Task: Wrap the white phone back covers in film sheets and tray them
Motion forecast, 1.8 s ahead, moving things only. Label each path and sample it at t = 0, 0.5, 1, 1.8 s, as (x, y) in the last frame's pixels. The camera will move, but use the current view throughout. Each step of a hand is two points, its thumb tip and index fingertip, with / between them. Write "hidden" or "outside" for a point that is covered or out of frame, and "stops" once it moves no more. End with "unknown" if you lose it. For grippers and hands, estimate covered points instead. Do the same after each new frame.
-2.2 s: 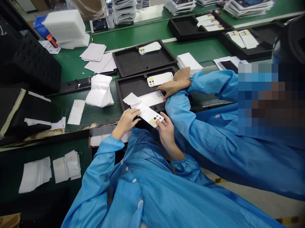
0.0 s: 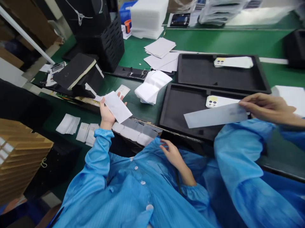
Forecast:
white phone back cover: (118, 106) (117, 91) stops
translucent film sleeve: (117, 106) (117, 91) stops
left hand: (103, 95)/(116, 92) (123, 83)/(112, 78) (124, 98)/(120, 89) (124, 95)/(121, 89)

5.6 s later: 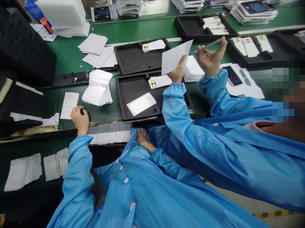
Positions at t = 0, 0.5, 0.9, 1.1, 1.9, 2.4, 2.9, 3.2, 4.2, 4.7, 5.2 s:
stack of white phone back covers: (154, 46) (154, 46) (154, 46) (154, 46) (154, 46) (154, 45) (154, 44) (155, 43) (134, 86) stops
left hand: (84, 110)/(85, 108) (84, 110)/(85, 108) (84, 110)/(85, 108) (84, 110)/(85, 108) (85, 112)/(83, 109) (85, 113)/(83, 109) (85, 113)/(84, 110) (84, 111)/(84, 109) (83, 111)/(85, 109) (83, 111)/(85, 109) (75, 98)/(73, 93)
right hand: (200, 49)/(210, 49) (217, 42)/(200, 48) unknown

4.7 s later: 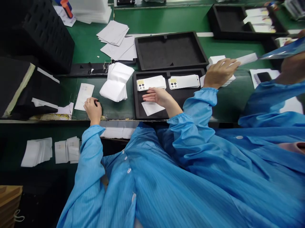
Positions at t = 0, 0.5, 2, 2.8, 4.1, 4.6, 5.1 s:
white phone back cover: hidden (145, 85) (169, 103) (166, 107) (153, 119) (160, 113) (167, 109)
translucent film sleeve: hidden hidden (136, 103) (135, 110) (131, 112) (131, 112) (137, 110)
left hand: (96, 103)/(98, 102) (92, 89)/(90, 84) (135, 107)/(141, 100) (135, 110)/(139, 108) (128, 116)/(121, 109) (141, 122)/(143, 109) (136, 113)/(141, 110)
right hand: (148, 88)/(147, 92) (146, 91)/(141, 80) (169, 97)/(170, 88) (169, 102)/(172, 94) (151, 114)/(151, 109) (161, 109)/(163, 104) (185, 103)/(178, 97)

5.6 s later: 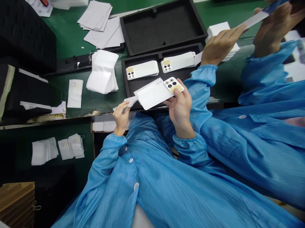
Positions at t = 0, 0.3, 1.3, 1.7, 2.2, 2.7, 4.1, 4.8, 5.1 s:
white phone back cover: (160, 92) (158, 95) (150, 100) (144, 103) (135, 109) (135, 111) (139, 109) (132, 113) (109, 117)
translucent film sleeve: (126, 104) (126, 104) (132, 107) (138, 106) (132, 110) (133, 113) (138, 111) (132, 115) (109, 117)
bundle of white film sleeves: hidden hidden hidden hidden hidden (74, 90) hidden (84, 78) (84, 78)
left hand: (130, 104)/(130, 105) (129, 106)/(129, 106) (143, 113)/(139, 99) (142, 112)/(135, 96) (141, 112)/(133, 97) (142, 116)/(132, 101) unknown
right hand: (173, 88)/(175, 79) (171, 90)/(172, 80) (159, 99)/(165, 85) (152, 101)/(154, 88) (139, 113)/(135, 106) (139, 113)/(138, 109) (144, 107)/(146, 103) (139, 110)/(140, 106) (126, 116)/(124, 108)

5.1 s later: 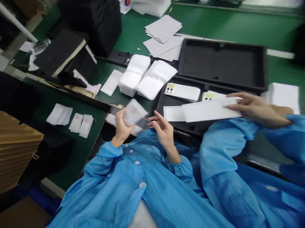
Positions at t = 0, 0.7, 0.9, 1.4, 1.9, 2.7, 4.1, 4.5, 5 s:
white phone back cover: (134, 113) (113, 78) stops
translucent film sleeve: (134, 113) (113, 78) stops
white phone back cover: hidden hidden hidden (180, 87) (185, 84) (200, 117) (197, 121) (184, 121) (187, 119)
translucent film sleeve: hidden hidden hidden hidden (172, 64) (156, 111) (149, 112) (151, 107) (155, 109)
left hand: (134, 120)/(124, 108) (114, 85)/(104, 75) (113, 80)/(107, 71) (164, 79)/(166, 63) (168, 60)/(168, 62) (156, 116)/(163, 111) (139, 103)/(134, 99) (145, 103)/(132, 97) (162, 123)/(162, 112)
right hand: (153, 121)/(152, 113) (165, 121)/(161, 118) (178, 109)/(175, 106) (175, 87)/(184, 78) (177, 88)/(186, 74) (218, 122)/(214, 120) (216, 128)/(211, 124) (198, 126)/(196, 124) (202, 124)/(196, 122)

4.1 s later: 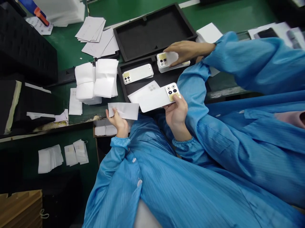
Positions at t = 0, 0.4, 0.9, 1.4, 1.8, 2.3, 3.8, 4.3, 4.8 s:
white phone back cover: (159, 98) (152, 102) (152, 100) (159, 99) (157, 102) (149, 101) (125, 122) (71, 106) (68, 109)
translucent film sleeve: (123, 111) (121, 106) (125, 107) (125, 106) (125, 109) (127, 109) (124, 124) (71, 106) (68, 109)
left hand: (111, 108)/(105, 107) (115, 106)/(102, 107) (138, 115)/(132, 105) (131, 106)/(132, 103) (130, 110)/(134, 106) (134, 113)/(136, 107) (127, 131)/(117, 120) (82, 109)/(69, 104) (109, 85)/(104, 75)
right hand: (173, 95)/(171, 93) (163, 100)/(162, 99) (164, 97)/(162, 97) (170, 96)/(169, 93) (167, 97)/(169, 90) (159, 98)/(165, 88) (132, 121)/(132, 112) (145, 113)/(144, 104) (138, 94)/(137, 87)

